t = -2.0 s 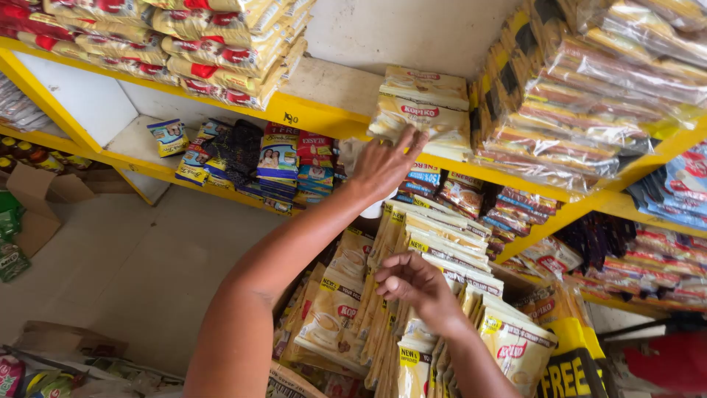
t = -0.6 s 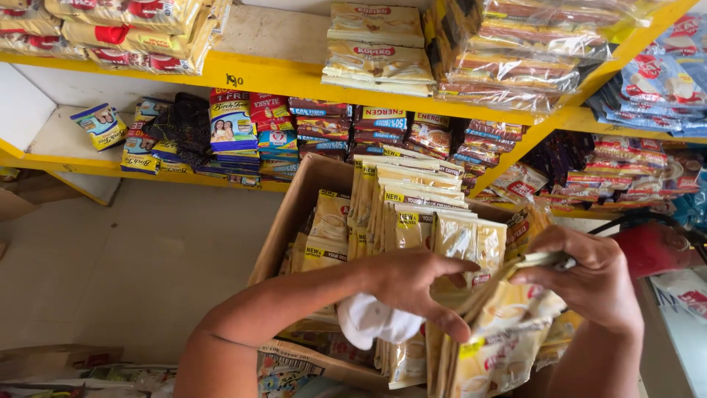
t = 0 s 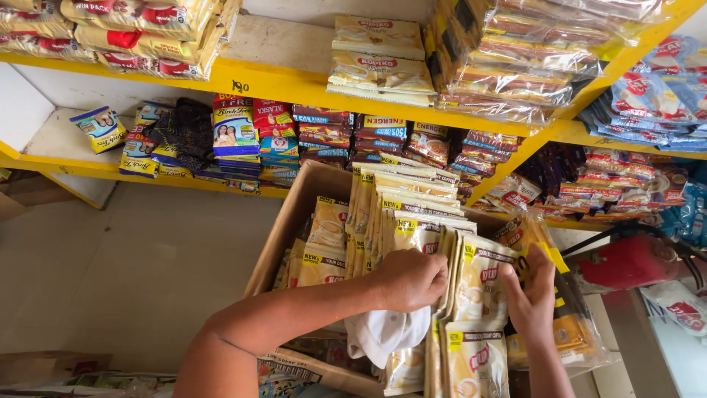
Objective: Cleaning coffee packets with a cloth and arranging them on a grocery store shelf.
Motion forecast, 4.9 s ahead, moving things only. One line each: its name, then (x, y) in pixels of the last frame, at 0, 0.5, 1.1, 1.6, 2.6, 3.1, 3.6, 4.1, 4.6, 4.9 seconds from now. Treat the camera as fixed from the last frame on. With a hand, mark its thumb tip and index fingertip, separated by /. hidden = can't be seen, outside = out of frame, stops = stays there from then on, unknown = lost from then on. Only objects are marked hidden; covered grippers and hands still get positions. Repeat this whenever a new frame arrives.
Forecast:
white cloth: (386, 332) (392, 329) (395, 349) (403, 356) (266, 246) (260, 236) (377, 209) (385, 188) (356, 173) (400, 200)
bunch of cream Kopiko coffee packets: (477, 315) (480, 312) (475, 305) (480, 307) (402, 215) (351, 217) (336, 233) (338, 234) (351, 242) (342, 248)
left hand: (437, 280)/(429, 283) (456, 286)/(447, 226) (478, 315)/(452, 269) (491, 331)/(462, 287) (339, 200)/(359, 150) (310, 188)/(314, 180) (393, 223)/(397, 195) (397, 206)/(397, 197) (344, 160)/(343, 156) (400, 215)/(400, 191)
right hand: (507, 272)/(530, 249) (500, 311)/(495, 296) (488, 304)/(493, 280) (501, 294)/(488, 284) (472, 219)/(449, 212) (397, 206)/(375, 204) (408, 197)/(368, 197) (418, 198)/(384, 186) (422, 197)/(377, 198) (422, 199)/(378, 201)

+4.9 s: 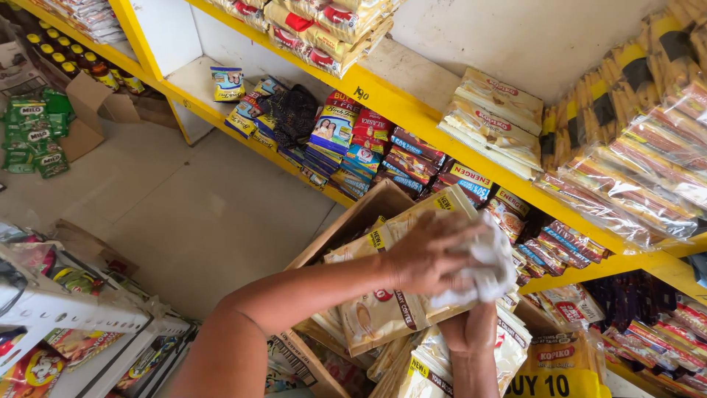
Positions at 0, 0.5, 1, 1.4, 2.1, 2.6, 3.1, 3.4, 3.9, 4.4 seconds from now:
white cloth: (484, 265) (461, 237) (479, 277) (438, 214) (375, 226) (410, 197) (456, 235) (428, 202) (384, 178) hidden
bunch of cream Kopiko coffee packets: (400, 282) (407, 288) (400, 276) (408, 277) (420, 270) (467, 253) (476, 245) (475, 241) (470, 244) (416, 285)
left hand: (477, 280)/(487, 257) (451, 256)/(454, 239) (464, 314)/(472, 283) (431, 229)/(430, 209) (382, 268)/(378, 242) (420, 239)/(382, 226) (443, 244)/(451, 240) (431, 237)/(445, 223) (371, 196)/(386, 188) (372, 242)/(392, 264)
right hand: (503, 275)/(453, 256) (497, 277)/(452, 252) (496, 277)/(468, 250) (500, 274)/(454, 254) (515, 287)/(471, 258) (462, 293)/(453, 263) (485, 283)/(457, 252) (487, 279)/(459, 249) (493, 284)/(463, 256) (466, 280)/(436, 267)

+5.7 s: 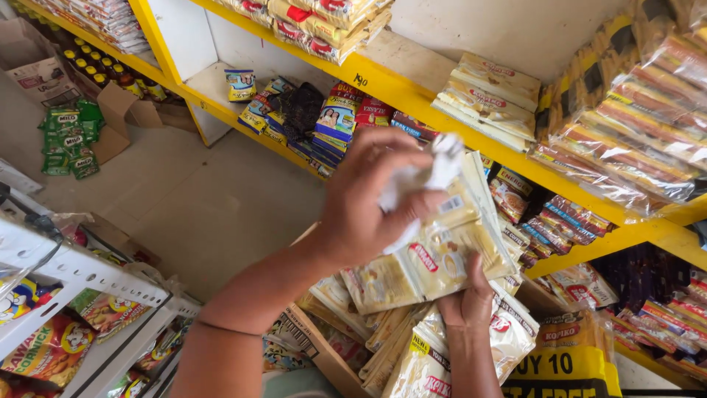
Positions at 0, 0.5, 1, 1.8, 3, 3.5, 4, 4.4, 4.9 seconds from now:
white cloth: (425, 182) (452, 188) (432, 204) (438, 259) (331, 278) (336, 274) (340, 270) stops
bunch of cream Kopiko coffee packets: (431, 245) (427, 241) (438, 242) (437, 238) (453, 282) (327, 279) (444, 227) (521, 239) (490, 193)
left hand: (443, 200)/(425, 162) (447, 223)/(453, 203) (428, 243)/(437, 216) (428, 288)/(452, 255) (368, 225)/(377, 245) (313, 207)/(345, 244) (368, 237)/(379, 231) (477, 232)/(485, 183) (465, 170)/(466, 148)
right hand: (476, 256)/(465, 244) (508, 258)/(477, 235) (503, 259)/(479, 235) (508, 262)/(484, 239) (475, 338)/(474, 305) (346, 338)/(334, 319) (467, 323)/(489, 238) (554, 274)/(564, 274) (504, 252)/(503, 235)

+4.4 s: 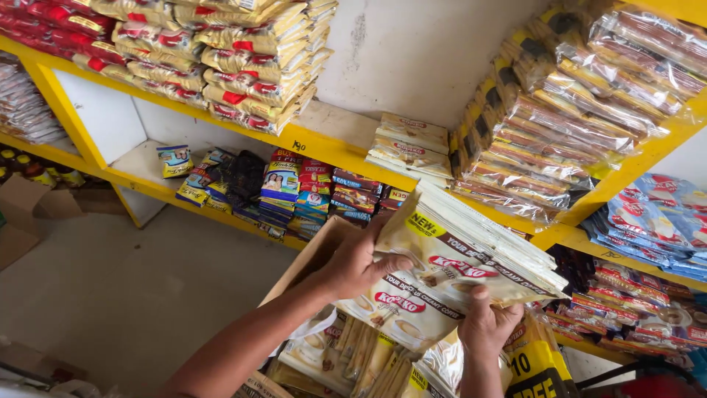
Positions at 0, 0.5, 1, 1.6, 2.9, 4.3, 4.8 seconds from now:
white cloth: (313, 328) (313, 328) (313, 328) (313, 328) (313, 328) (369, 344) (370, 332)
bunch of cream Kopiko coffee packets: (447, 265) (416, 228) (392, 185) (411, 154) (434, 164) stops
bunch of cream Kopiko coffee packets: (436, 374) (436, 374) (436, 374) (436, 374) (436, 374) (431, 389) outside
left hand: (407, 266)/(406, 224) (388, 215)/(387, 197) (358, 172)/(361, 163) (404, 119)/(387, 120) (353, 303)/(362, 272) (418, 327)/(400, 283) (402, 303)/(395, 288)
right hand: (482, 289)/(490, 288) (442, 279)/(438, 263) (415, 279)/(409, 260) (437, 189)/(456, 174) (470, 286)/(481, 267) (444, 314)/(475, 285) (488, 348)/(484, 354)

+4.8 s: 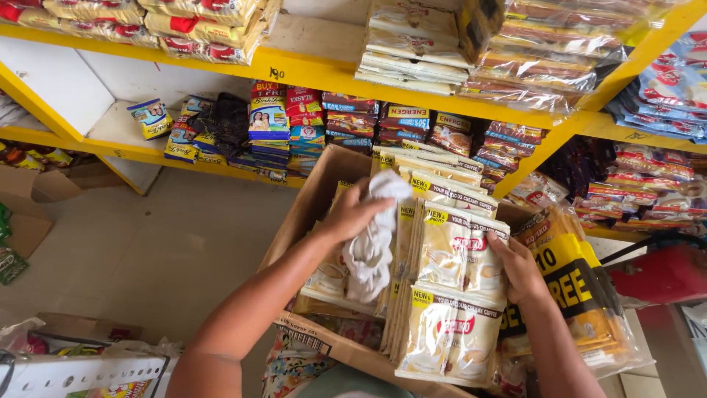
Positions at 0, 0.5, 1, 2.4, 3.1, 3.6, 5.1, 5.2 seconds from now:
white cloth: (372, 238) (466, 270) (462, 255) (409, 190) (438, 218) (440, 222) (435, 253) (442, 272)
bunch of cream Kopiko coffee packets: (453, 294) (431, 296) (435, 282) (425, 271) (426, 274) (429, 274) (433, 277) (433, 279)
left hand: (400, 204)/(392, 192) (470, 281)/(482, 259) (468, 296)/(473, 270) (432, 203)/(439, 187) (424, 213)/(440, 215) (430, 218)/(441, 221) (449, 271)/(453, 265) (448, 302)/(452, 297)
right hand: (492, 233)/(488, 239) (526, 234)/(483, 234) (503, 238)/(489, 227) (473, 242)/(472, 228) (473, 244)/(471, 230) stops

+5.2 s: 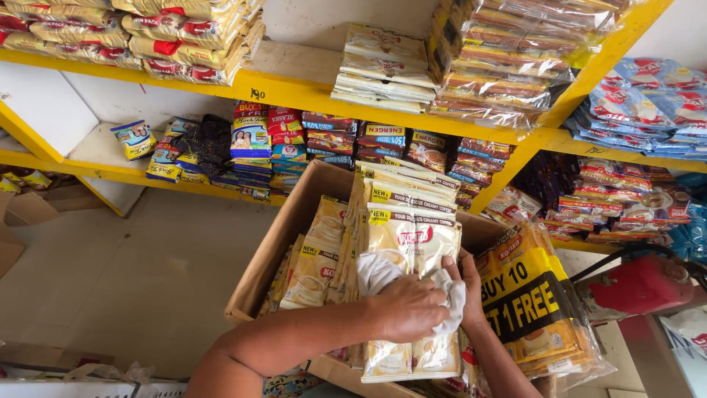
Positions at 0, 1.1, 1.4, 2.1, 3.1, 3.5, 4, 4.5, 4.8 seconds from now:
white cloth: (420, 287) (419, 233) (428, 270) (425, 329) (454, 239) (515, 265) (437, 256) (433, 262) (442, 255)
bunch of cream Kopiko coffee packets: (412, 295) (411, 293) (410, 296) (411, 297) (409, 310) (410, 304) (417, 306) stops
left hand: (428, 317)/(431, 312) (417, 249)/(415, 240) (430, 274)/(432, 271) (433, 348)/(429, 339) (440, 247)/(444, 237) (423, 215)/(420, 201) (414, 228)/(416, 228) (414, 231)/(419, 232) (412, 233)/(417, 234)
right hand: (448, 261)/(446, 249) (448, 259)/(445, 247) (452, 262)/(447, 251) (448, 263)/(446, 254) (463, 299)/(481, 252) (409, 307)/(415, 270) (424, 275)/(428, 284) (421, 283)/(425, 293) (432, 272)/(435, 271)

